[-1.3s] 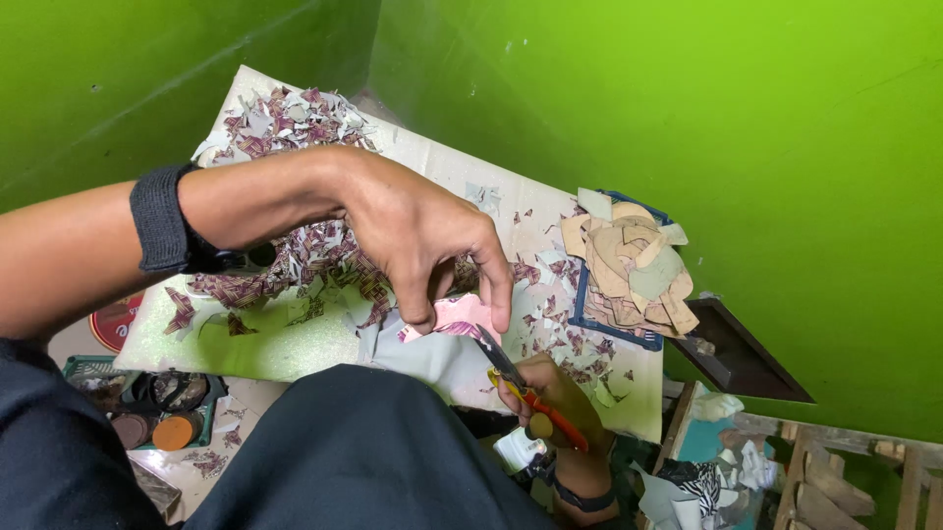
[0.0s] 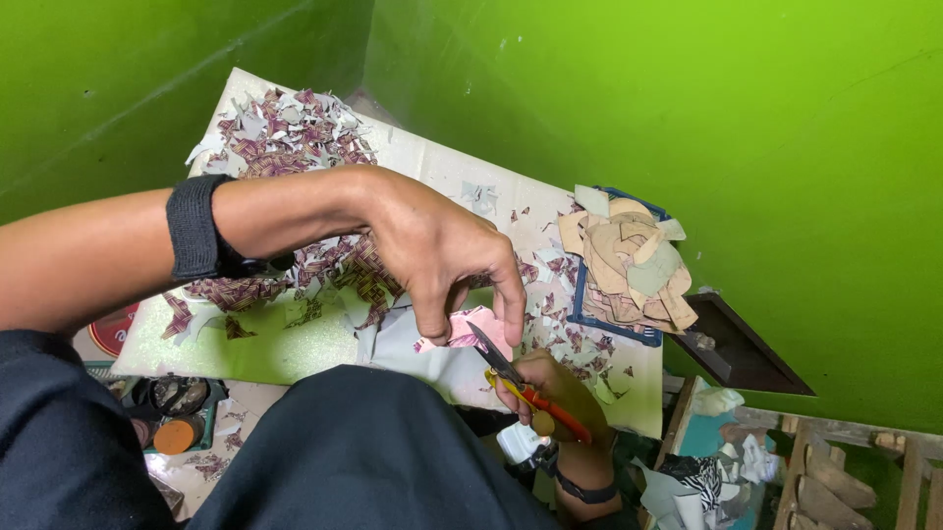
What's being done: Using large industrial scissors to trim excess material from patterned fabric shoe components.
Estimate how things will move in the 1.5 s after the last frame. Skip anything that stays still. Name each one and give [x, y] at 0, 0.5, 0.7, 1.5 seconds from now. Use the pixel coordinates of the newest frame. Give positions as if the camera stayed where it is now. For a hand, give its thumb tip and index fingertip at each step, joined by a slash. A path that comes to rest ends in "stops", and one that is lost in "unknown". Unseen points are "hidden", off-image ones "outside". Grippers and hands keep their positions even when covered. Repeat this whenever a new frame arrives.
large scissors with red and yellow handles: [520, 383] [518, 380] [515, 378] [498, 366]
pink patterned fabric shoe piece: [471, 328] [473, 330] [474, 326] [449, 243]
left hand: [431, 345]/[513, 346] [439, 348]/[515, 344] [435, 344]/[515, 339] [432, 281]/[466, 216]
right hand: [529, 420]/[521, 406] [514, 412]/[523, 403] [505, 397]/[512, 398] [522, 405]/[490, 395]

